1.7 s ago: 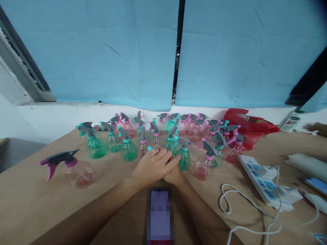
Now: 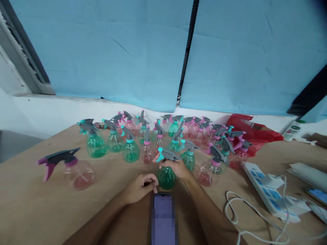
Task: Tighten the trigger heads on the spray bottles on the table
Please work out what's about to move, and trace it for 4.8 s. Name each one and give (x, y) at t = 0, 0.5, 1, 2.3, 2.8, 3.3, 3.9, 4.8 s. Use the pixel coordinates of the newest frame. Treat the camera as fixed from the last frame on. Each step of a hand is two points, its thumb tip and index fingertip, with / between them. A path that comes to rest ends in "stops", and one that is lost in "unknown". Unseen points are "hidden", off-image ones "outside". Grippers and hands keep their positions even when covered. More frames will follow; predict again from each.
green spray bottle with grey trigger head: (167, 174) (167, 174) (165, 173) hidden (106, 164) stops
green spray bottle with grey trigger head: (130, 150) (130, 150) (130, 150) (123, 151) (146, 174) (160, 169) (162, 170) (163, 171)
left hand: (158, 184)/(158, 187) (158, 184)/(158, 189) (155, 178)/(155, 181) unknown
right hand: (164, 164)/(160, 165) (163, 164)/(161, 166) (160, 161)/(159, 162) (125, 143)/(120, 140) (145, 156)/(140, 152) (155, 156)/(157, 148) (162, 160)/(154, 159) (163, 161)/(157, 162)

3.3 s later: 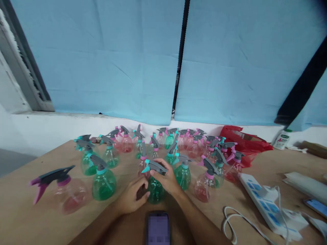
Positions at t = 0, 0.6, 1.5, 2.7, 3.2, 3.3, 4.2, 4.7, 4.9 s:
green spray bottle with grey trigger head: (156, 185) (159, 186) (159, 188) (140, 191) (125, 188) (124, 188) (125, 173) stops
pink spray bottle with grey trigger head: (144, 161) (144, 161) (144, 161) (144, 161) (144, 161) (137, 164) (156, 183) (160, 186) (159, 185)
right hand: (151, 172)/(153, 163) (158, 176)/(150, 175) (159, 177)/(153, 178) (141, 181)/(136, 173) (143, 173)/(137, 159) (141, 169)/(135, 157) (154, 171)/(160, 167) (156, 173)/(149, 169) (158, 173)/(151, 171)

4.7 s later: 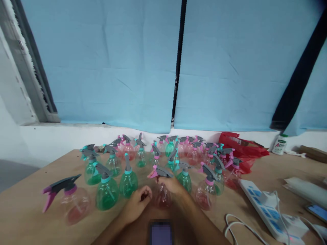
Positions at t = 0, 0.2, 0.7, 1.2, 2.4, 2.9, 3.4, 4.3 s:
pink spray bottle with grey trigger head: (162, 191) (162, 190) (161, 190) (161, 192) (149, 175) (144, 172) stops
pink spray bottle with grey trigger head: (156, 159) (156, 159) (156, 159) (156, 159) (156, 159) (154, 160) (155, 165) (159, 185)
left hand: (151, 195)/(151, 199) (150, 195)/(149, 200) (153, 193)/(149, 201) (152, 194)/(151, 200) (154, 199)/(150, 206) (153, 196)/(154, 197) (153, 194)/(153, 183) (151, 192)/(150, 180)
right hand: (159, 180)/(152, 176) (160, 180)/(153, 178) (161, 182)/(154, 182) (161, 185)/(155, 185) (146, 168)/(146, 160) (155, 146)/(151, 145) (154, 153)/(152, 155) (159, 171)/(153, 168)

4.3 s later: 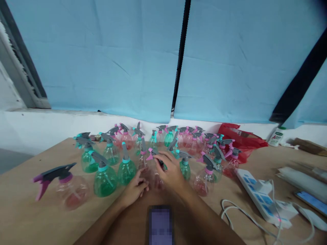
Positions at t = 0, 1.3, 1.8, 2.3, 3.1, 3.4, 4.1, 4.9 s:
pink spray bottle with grey trigger head: (160, 175) (156, 183) (156, 183) (155, 183) (155, 143) (154, 150) stops
green spray bottle with grey trigger head: (172, 148) (172, 148) (172, 148) (172, 148) (172, 148) (172, 148) (172, 148) (162, 160)
left hand: (149, 180)/(148, 169) (149, 185)/(153, 181) (149, 181)/(147, 183) (148, 182)/(146, 184) (150, 182)/(150, 185) stops
right hand: (158, 161)/(152, 157) (154, 172)/(149, 172) unknown

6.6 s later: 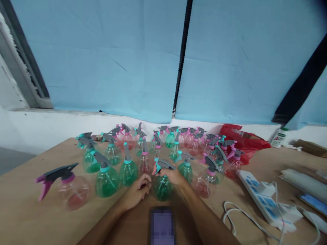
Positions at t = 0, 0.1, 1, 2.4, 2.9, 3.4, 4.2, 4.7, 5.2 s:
green spray bottle with grey trigger head: (162, 184) (163, 184) (162, 184) (173, 141) (173, 159) (174, 154) stops
green spray bottle with grey trigger head: (185, 169) (185, 169) (185, 169) (185, 169) (185, 169) (185, 174) (166, 180) (162, 182) (163, 183)
right hand: (160, 172)/(154, 172) (161, 174)/(154, 172) (160, 171)/(153, 169) (173, 122)/(175, 126) (175, 144)/(175, 144) (180, 147)/(181, 145) (163, 164)/(162, 157) (158, 168)/(153, 163) (160, 171)/(156, 171)

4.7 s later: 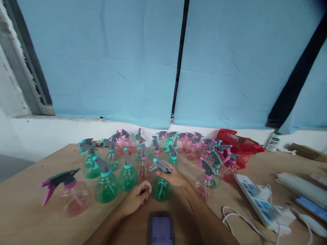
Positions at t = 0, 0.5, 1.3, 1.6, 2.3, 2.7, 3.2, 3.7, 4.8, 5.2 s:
green spray bottle with grey trigger head: (161, 185) (162, 187) (162, 188) (162, 188) (171, 179) (184, 171) (186, 169) stops
pink spray bottle with grey trigger head: (205, 185) (205, 185) (205, 185) (205, 185) (205, 185) (205, 185) (205, 185) (207, 185) (163, 189) (162, 191)
right hand: (157, 172)/(153, 168) (159, 176)/(155, 176) (161, 178)/(156, 179) (160, 178)/(155, 178) (169, 157)/(170, 161) (184, 155)/(184, 154) (185, 150)/(187, 150) (200, 156)/(203, 154) (159, 174)/(158, 169) (160, 176)/(157, 179)

